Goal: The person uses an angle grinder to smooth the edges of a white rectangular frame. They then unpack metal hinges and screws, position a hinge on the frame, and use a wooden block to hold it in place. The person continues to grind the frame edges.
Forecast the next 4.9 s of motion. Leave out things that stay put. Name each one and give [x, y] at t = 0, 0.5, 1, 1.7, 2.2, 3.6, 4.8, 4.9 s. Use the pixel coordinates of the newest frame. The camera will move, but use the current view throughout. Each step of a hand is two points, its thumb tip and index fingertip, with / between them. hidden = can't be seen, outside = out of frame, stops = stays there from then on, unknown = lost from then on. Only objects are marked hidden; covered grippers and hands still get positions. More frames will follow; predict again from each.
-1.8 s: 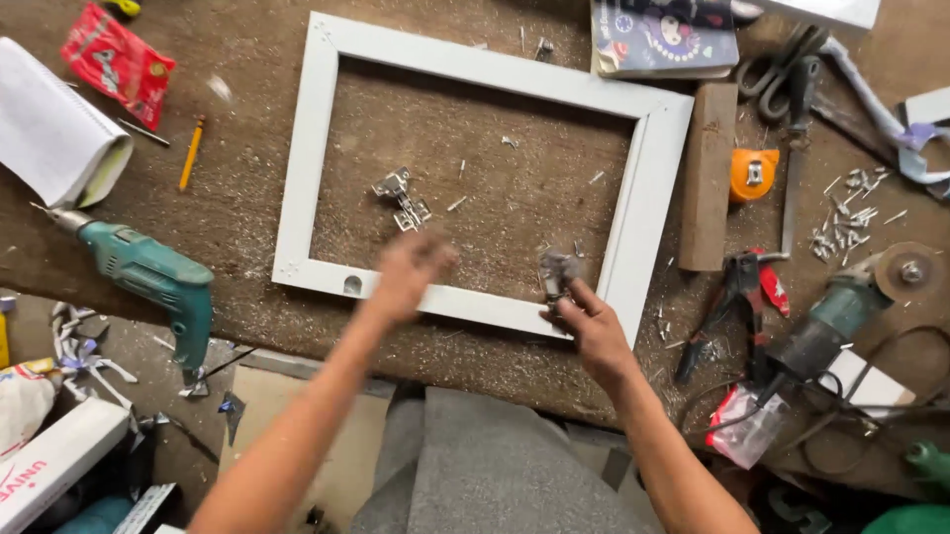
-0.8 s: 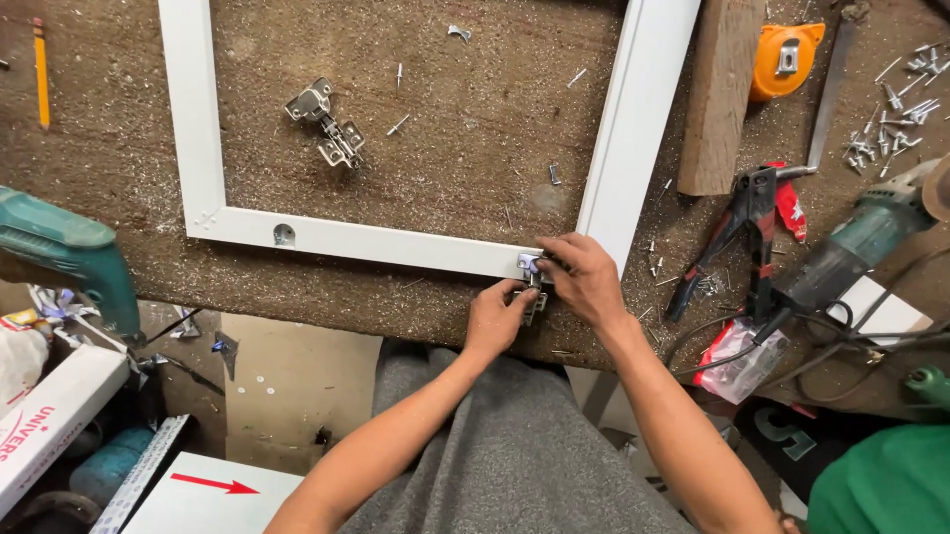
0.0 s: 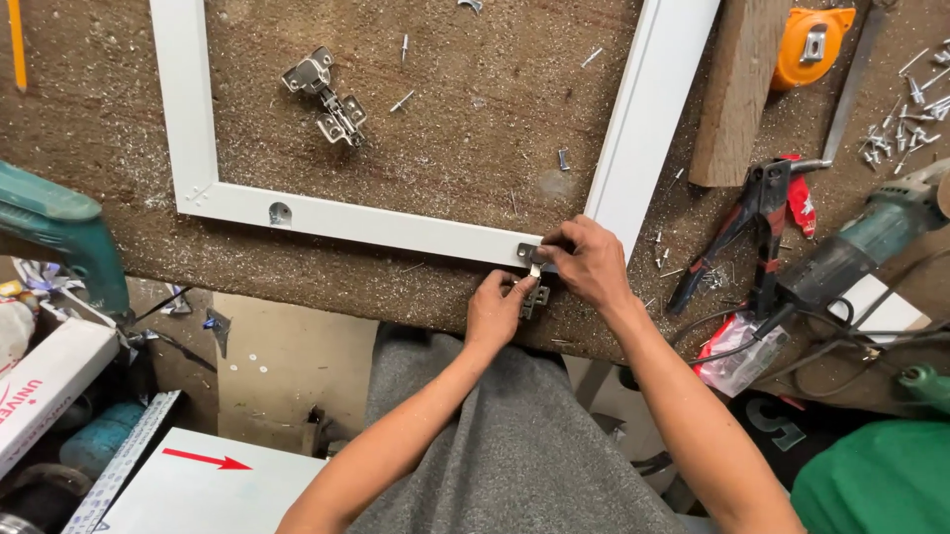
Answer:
metal cabinet hinge: [533, 273] [534, 278] [537, 277] [536, 280] [534, 279] [534, 274] [564, 258] [569, 256]
wooden block: [738, 74] [738, 74] [738, 74] [683, 345] [685, 404] [683, 295] [641, 267] [641, 267]
left hand: [531, 276]/[521, 283] [532, 249]/[526, 240] [545, 247]/[525, 242] [536, 247]/[523, 236] [533, 246]/[520, 237] [530, 243]/[524, 236] [562, 247]/[554, 242] [562, 246]/[556, 240]
right hand: [542, 252]/[544, 246] [544, 248]/[546, 244] [715, 122]/[788, 93] [615, 313]/[616, 300] [604, 329]/[639, 334] [649, 301]/[705, 301] [565, 270]/[569, 266] [578, 268]/[576, 265]

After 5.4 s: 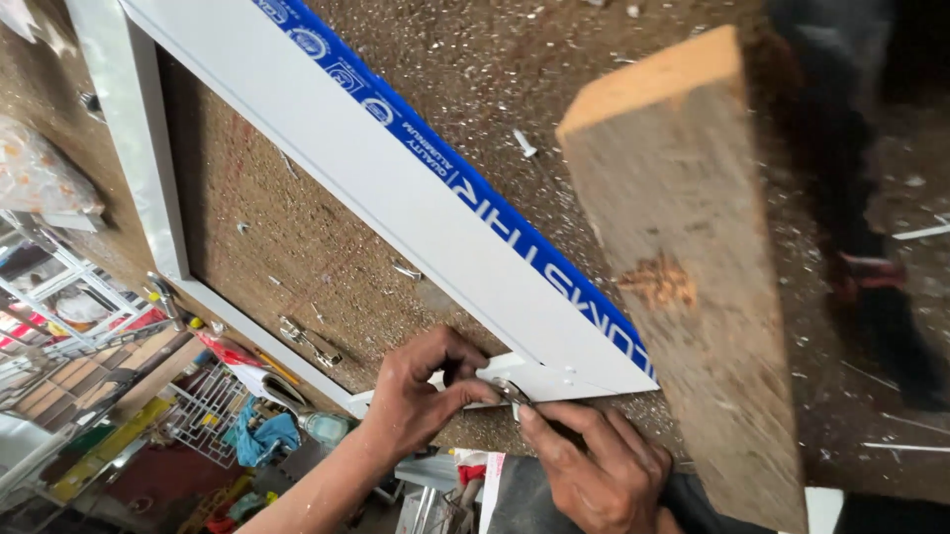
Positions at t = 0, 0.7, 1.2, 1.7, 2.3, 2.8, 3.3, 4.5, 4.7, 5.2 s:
metal cabinet hinge: [514, 398] [518, 390] [511, 383] [522, 397] [510, 399] [510, 394] [536, 397] [549, 405] [544, 409] [518, 407]
left hand: [497, 401]/[483, 372] [480, 369]/[465, 348] [483, 355]/[462, 354] [482, 365]/[467, 359] [480, 373]/[464, 365] [496, 334]/[492, 324] [533, 343]/[515, 321] [495, 323]/[508, 324] [515, 345]/[510, 342] [496, 360]/[499, 349]
right hand: [540, 426]/[519, 412] [563, 441]/[561, 416] [551, 416]/[534, 396] [558, 442]/[579, 395] [533, 416]/[565, 368] [507, 408]/[498, 377] [497, 407]/[498, 373] [523, 398]/[529, 362] [524, 401]/[531, 363] [511, 391]/[503, 360]

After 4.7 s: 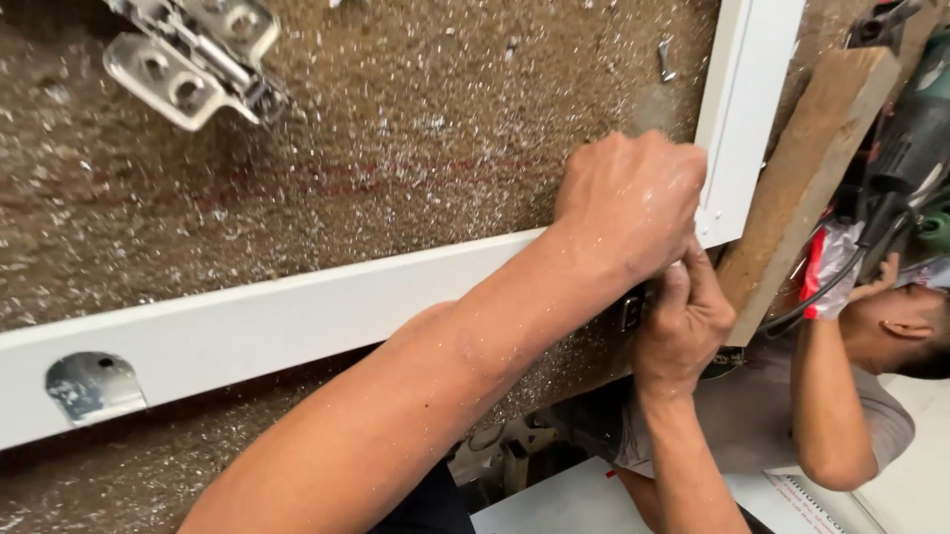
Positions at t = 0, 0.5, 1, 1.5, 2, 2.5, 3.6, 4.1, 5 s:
metal cabinet hinge: [641, 300] [647, 286] [656, 273] [698, 300] [688, 248] [682, 214] [672, 283] [656, 278] [658, 273]
left hand: [668, 207]/[662, 204] [660, 216]/[658, 207] [663, 221]/[647, 203] [682, 174]/[655, 200] [711, 212]/[687, 197] [685, 183]/[675, 188] [697, 327]/[632, 307] [676, 337]/[621, 323] [672, 316]/[648, 315]
right hand: [679, 265]/[678, 228] [683, 248]/[696, 205] [679, 249]/[701, 200] [702, 305]/[738, 250] [666, 294]/[689, 246] [682, 237]/[695, 208] [700, 243]/[693, 260] [678, 235]/[683, 217] [677, 233]/[684, 214]

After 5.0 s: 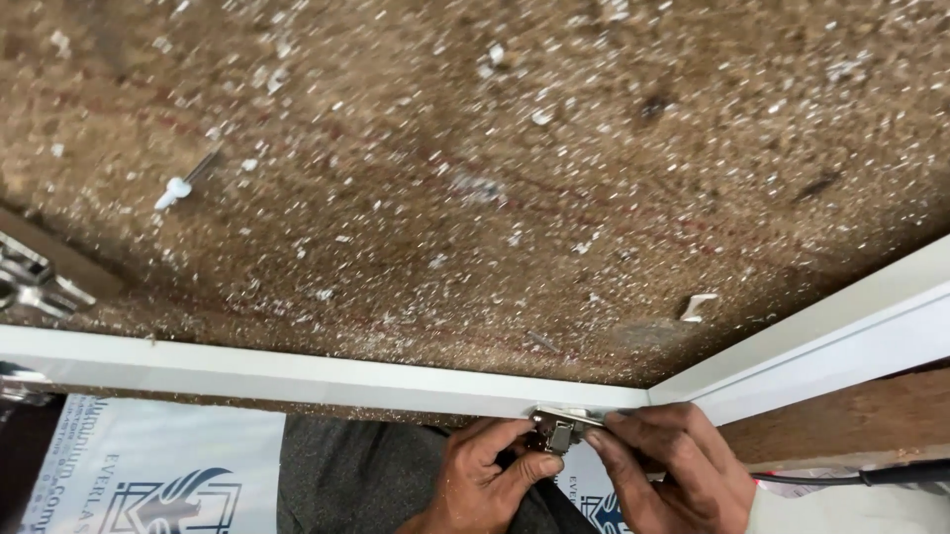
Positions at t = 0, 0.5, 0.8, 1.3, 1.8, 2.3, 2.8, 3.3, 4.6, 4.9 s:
metal cabinet hinge: [560, 430] [568, 426] [569, 420] [572, 414] [577, 436] [424, 339] [427, 143] stops
teal angle grinder: outside outside outside outside outside outside outside outside [582, 431] [585, 430]
left hand: [556, 456]/[551, 426] [557, 453]/[564, 420] [546, 461]/[556, 426] [533, 467]/[545, 432] [553, 477]/[555, 443] [446, 427]/[401, 399] [505, 494]/[492, 510] outside [401, 391]/[385, 388] [401, 399]/[384, 394]
right hand: [589, 429]/[610, 420] [597, 428]/[605, 420] [580, 410]/[588, 416] [578, 412]/[586, 416] [577, 458]/[585, 455] outside outside outside [537, 444]/[591, 407] [531, 438]/[581, 404]

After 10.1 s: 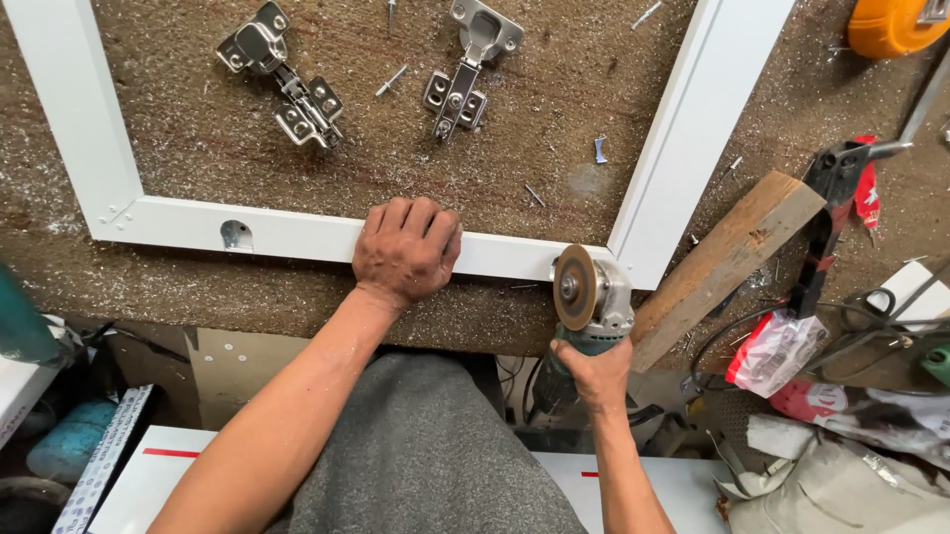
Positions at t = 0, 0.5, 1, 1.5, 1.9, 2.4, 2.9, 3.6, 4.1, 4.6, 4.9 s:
teal angle grinder: [586, 335] [570, 346] [553, 343] [549, 343] [544, 344] [548, 342] [545, 341] [544, 342] [547, 343] [547, 342] [555, 354]
right hand: [549, 342]/[583, 314] [532, 340]/[555, 325] [511, 320]/[550, 317] [505, 324]/[561, 315] [504, 331]/[553, 322] [508, 326]/[546, 318] [507, 334]/[548, 321] [505, 331]/[551, 320] [503, 327]/[545, 321] [505, 329]/[547, 321] [510, 339]/[560, 327]

